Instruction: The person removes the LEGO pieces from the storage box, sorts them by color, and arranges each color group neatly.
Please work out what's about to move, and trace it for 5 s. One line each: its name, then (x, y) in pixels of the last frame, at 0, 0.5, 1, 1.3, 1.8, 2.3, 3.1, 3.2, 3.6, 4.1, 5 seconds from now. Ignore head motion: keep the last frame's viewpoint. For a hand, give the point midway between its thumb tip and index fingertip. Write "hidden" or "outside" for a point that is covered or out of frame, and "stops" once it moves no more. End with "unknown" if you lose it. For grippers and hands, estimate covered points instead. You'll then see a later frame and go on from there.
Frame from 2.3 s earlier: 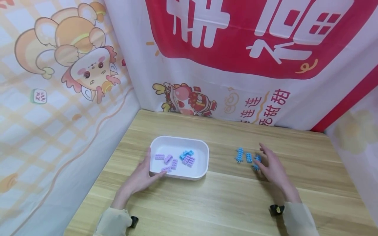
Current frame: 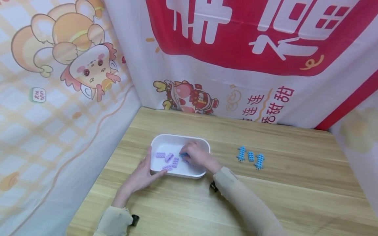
small blue LEGO brick: (188, 151) (186, 150) (186, 149) (186, 146) (188, 148) (202, 151) (228, 153) (231, 154) (254, 155) (272, 161) (269, 163)
right hand: (179, 157) (179, 152) (180, 151) (181, 148) (182, 150) (194, 151) (222, 152) (226, 153) (248, 154) (267, 160) (259, 154)

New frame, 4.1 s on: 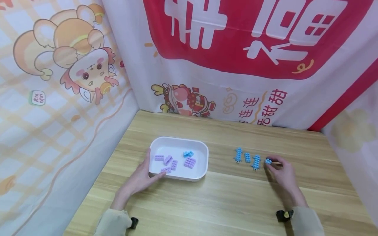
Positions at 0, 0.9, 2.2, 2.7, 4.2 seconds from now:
right hand: (263, 160) (255, 154) (190, 148) (187, 150) (182, 153)

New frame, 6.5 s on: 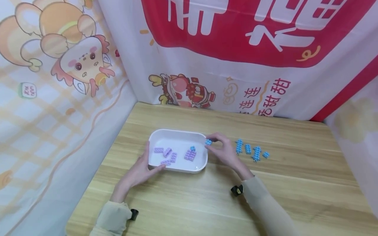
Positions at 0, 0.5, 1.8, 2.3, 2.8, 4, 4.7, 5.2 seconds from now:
small blue LEGO brick: (209, 142) (224, 145) (272, 153) (276, 155) (272, 157) stops
right hand: (203, 142) (219, 145) (266, 152) (270, 156) (265, 154) (221, 137) (196, 139) (189, 144)

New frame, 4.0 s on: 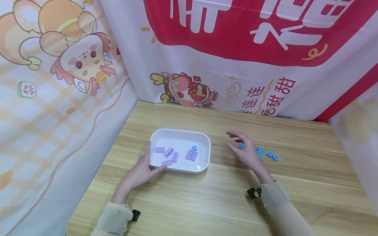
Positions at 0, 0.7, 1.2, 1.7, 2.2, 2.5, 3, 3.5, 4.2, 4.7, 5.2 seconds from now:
small blue LEGO brick: (194, 149) (194, 149) (194, 149) (194, 146) (192, 148) (192, 149) (193, 150) (193, 147) (197, 143) (204, 142) (222, 145)
right hand: (224, 137) (198, 139) (190, 144) (189, 147) (188, 147) (190, 150) (190, 152) (186, 149) (191, 144) (197, 142) (216, 145)

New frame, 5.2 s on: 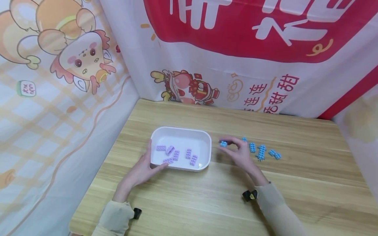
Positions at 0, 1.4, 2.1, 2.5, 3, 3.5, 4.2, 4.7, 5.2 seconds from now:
small blue LEGO brick: (223, 144) (284, 152) (285, 154) (282, 157) stops
right hand: (217, 143) (275, 151) (279, 153) (275, 156) (274, 154) (261, 141) (218, 138) (195, 143) (185, 151)

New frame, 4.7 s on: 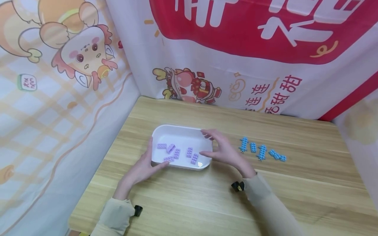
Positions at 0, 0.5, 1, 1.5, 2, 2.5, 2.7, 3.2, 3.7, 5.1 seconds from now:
purple LEGO brick: (190, 152) (190, 152) (190, 151) (189, 148) (189, 145) (189, 145) (189, 145) (196, 145) (209, 147) (243, 162)
right hand: (197, 142) (186, 150) (186, 153) (186, 149) (185, 146) (185, 146) (185, 146) (192, 146) (206, 147) (239, 161)

